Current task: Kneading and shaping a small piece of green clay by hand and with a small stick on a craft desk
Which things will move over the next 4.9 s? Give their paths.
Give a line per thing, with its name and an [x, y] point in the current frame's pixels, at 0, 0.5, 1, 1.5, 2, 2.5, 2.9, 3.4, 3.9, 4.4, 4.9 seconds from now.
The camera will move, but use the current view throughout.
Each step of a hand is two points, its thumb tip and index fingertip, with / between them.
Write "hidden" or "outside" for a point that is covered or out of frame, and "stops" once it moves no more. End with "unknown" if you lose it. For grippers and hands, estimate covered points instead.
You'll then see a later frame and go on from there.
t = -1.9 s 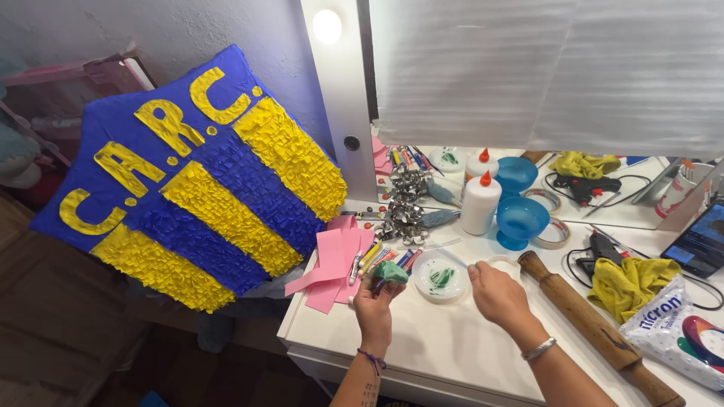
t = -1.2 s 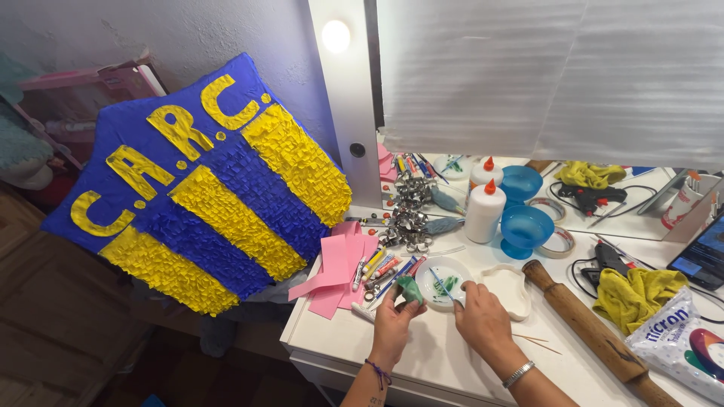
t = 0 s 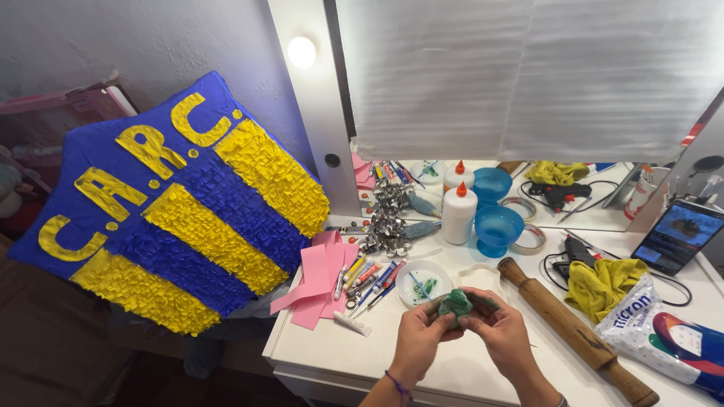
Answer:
green clay lump: [456, 304] [466, 307] [462, 329] [490, 324] [495, 313] [488, 295] [475, 302] [455, 299] [462, 303] [440, 315] hidden
left hand: [454, 315]/[455, 299] [463, 333]/[445, 282] [462, 335]/[424, 264] [453, 331]/[415, 253] [457, 325]/[428, 253] [485, 325]/[474, 287] [474, 320]/[464, 293] [476, 317]/[440, 307] [468, 313]/[441, 303] [417, 276]/[455, 279] [448, 296]/[497, 293]
right hand: [458, 321]/[462, 291] [475, 317]/[478, 288] [475, 334]/[465, 323] [504, 331]/[504, 317] [506, 318]/[507, 301] [498, 304]/[508, 282] [482, 319]/[496, 298] [486, 335]/[469, 302] [464, 324]/[478, 300] [450, 335]/[446, 308] [479, 300]/[470, 270]

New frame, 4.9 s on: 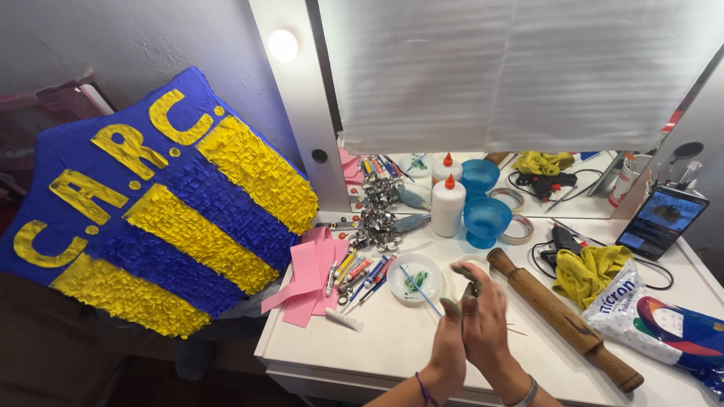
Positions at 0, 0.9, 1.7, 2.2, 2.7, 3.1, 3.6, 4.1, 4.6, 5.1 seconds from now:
green clay lump: hidden hidden [469, 327] [470, 308] [466, 308] [462, 307] [463, 322] [473, 316] [465, 316] [457, 317]
left hand: [438, 293]/[487, 288] [443, 294]/[479, 280] [444, 299]/[487, 288] [464, 283]/[449, 255] [459, 293]/[493, 291] [435, 270]/[465, 259] [429, 285]/[487, 282] [457, 282]/[476, 299] [442, 282]/[486, 288] [418, 279]/[477, 263]
right hand: [469, 296]/[459, 266] [471, 280]/[489, 246] [456, 280]/[465, 238] [483, 261]/[494, 228] [488, 283]/[471, 260] [492, 266]/[470, 247] [450, 276]/[450, 250] [481, 258]/[476, 241] [458, 296]/[440, 268] [490, 290]/[474, 237]

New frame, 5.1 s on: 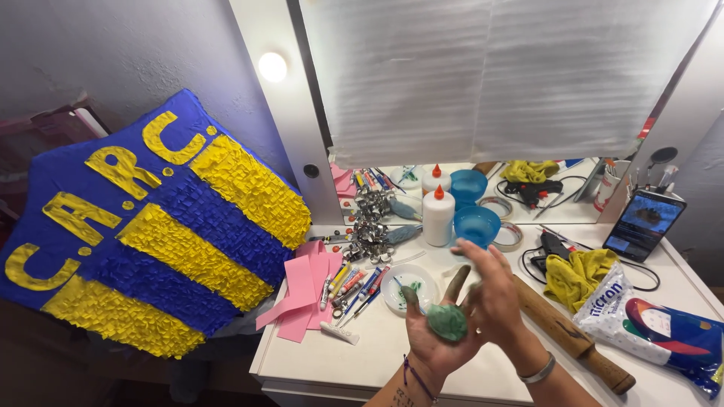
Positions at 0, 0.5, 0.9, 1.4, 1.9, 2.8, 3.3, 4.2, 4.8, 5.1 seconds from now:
green clay lump: [447, 322] [478, 335] [467, 332] [473, 341] hidden hidden [471, 331] [458, 319] [483, 329] [481, 332]
left hand: [408, 287]/[465, 269] [477, 299]/[487, 286] [447, 305]/[492, 301] [446, 287]/[499, 313] [445, 286]/[474, 288] [474, 329]/[500, 303] [441, 285]/[486, 279] [436, 281]/[458, 263] [466, 321]/[473, 284] [454, 316]/[473, 290]
right hand: [478, 294]/[460, 243] [487, 303]/[449, 257] [480, 283]/[456, 300] [466, 282]/[436, 265] [470, 287]/[449, 267] [490, 276]/[475, 262] [464, 264]/[446, 251] [479, 288]/[452, 253] [492, 274]/[473, 245] [461, 340]/[455, 281]

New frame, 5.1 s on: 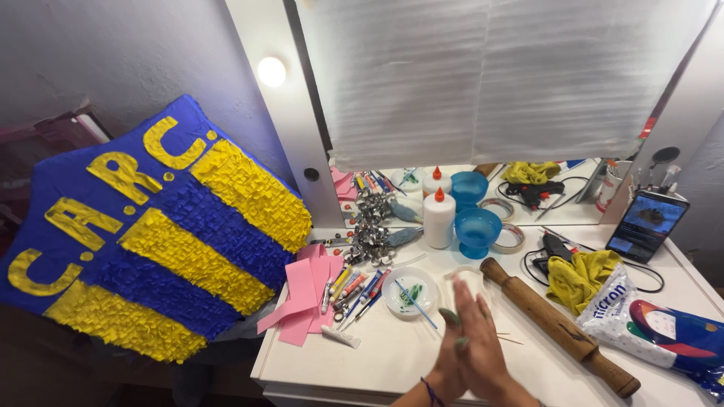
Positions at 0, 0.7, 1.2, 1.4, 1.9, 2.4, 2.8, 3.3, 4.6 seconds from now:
green clay lump: [482, 333] [478, 338] [481, 323] [477, 322] [475, 331] [473, 340] [467, 335] [459, 328] hidden
left hand: [454, 317]/[474, 291] [478, 301]/[457, 264] [468, 290]/[465, 257] [450, 285]/[471, 270] [435, 306]/[477, 295] [434, 291]/[495, 317] [434, 298]/[461, 284] [422, 286]/[486, 273] [437, 295]/[461, 301]
right hand: [461, 341]/[455, 282] [544, 286]/[515, 244] [546, 286]/[496, 239] [515, 281]/[470, 243] [461, 287]/[445, 269] [461, 270]/[434, 263] [458, 326]/[429, 274] [511, 264]/[470, 245] [443, 289]/[454, 258]

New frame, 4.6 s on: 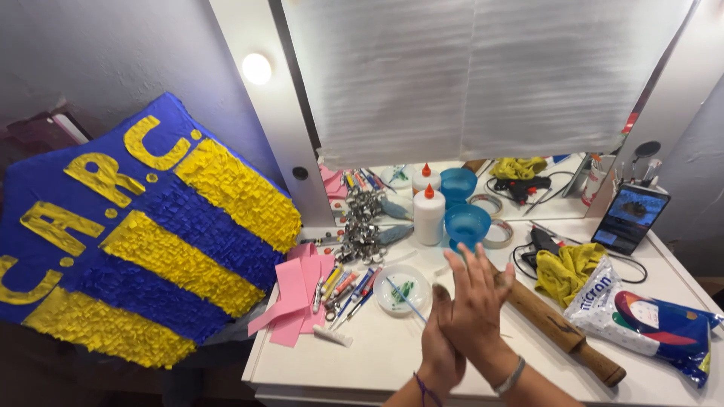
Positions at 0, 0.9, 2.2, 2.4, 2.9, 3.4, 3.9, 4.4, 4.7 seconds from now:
green clay lump: hidden [451, 327] [455, 306] [472, 308] [476, 322] [462, 315] [456, 331] [454, 314] [468, 321]
left hand: [430, 290]/[454, 296] [414, 287]/[452, 263] [440, 284]/[452, 258] [459, 288]/[457, 258] [461, 306]/[504, 291] [417, 278]/[474, 265] [431, 304]/[463, 270] [439, 279]/[463, 266] [453, 279]/[466, 257]
right hand: [436, 285]/[447, 254] [450, 278]/[437, 241] [510, 278]/[484, 241] [512, 282]/[470, 235] [497, 295]/[467, 241] [478, 270]/[445, 249] [466, 290]/[444, 247] [490, 285]/[463, 246] [508, 287]/[470, 244]

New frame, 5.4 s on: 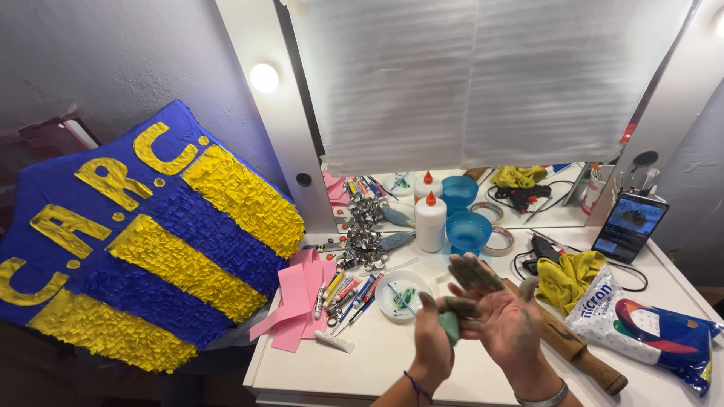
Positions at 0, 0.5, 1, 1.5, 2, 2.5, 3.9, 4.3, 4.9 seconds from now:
green clay lump: [449, 327] [431, 315] [438, 352] [466, 313] [359, 335] [387, 361] [370, 359] [364, 358] [362, 361]
left hand: [420, 293]/[471, 305] [408, 282]/[428, 266] [404, 286]/[418, 265] [445, 287]/[443, 252] [348, 305]/[356, 299] [383, 334]/[387, 333] [361, 343]/[368, 339] [354, 337]/[363, 335] [350, 340]/[362, 340]
right hand: [538, 273]/[469, 258] [542, 274]/[468, 261] [442, 360]/[420, 283] [490, 268]/[501, 216] [481, 368]/[480, 361] [503, 356]/[500, 335] [479, 356]/[478, 344] [438, 399]/[443, 400] [417, 366]/[433, 374]

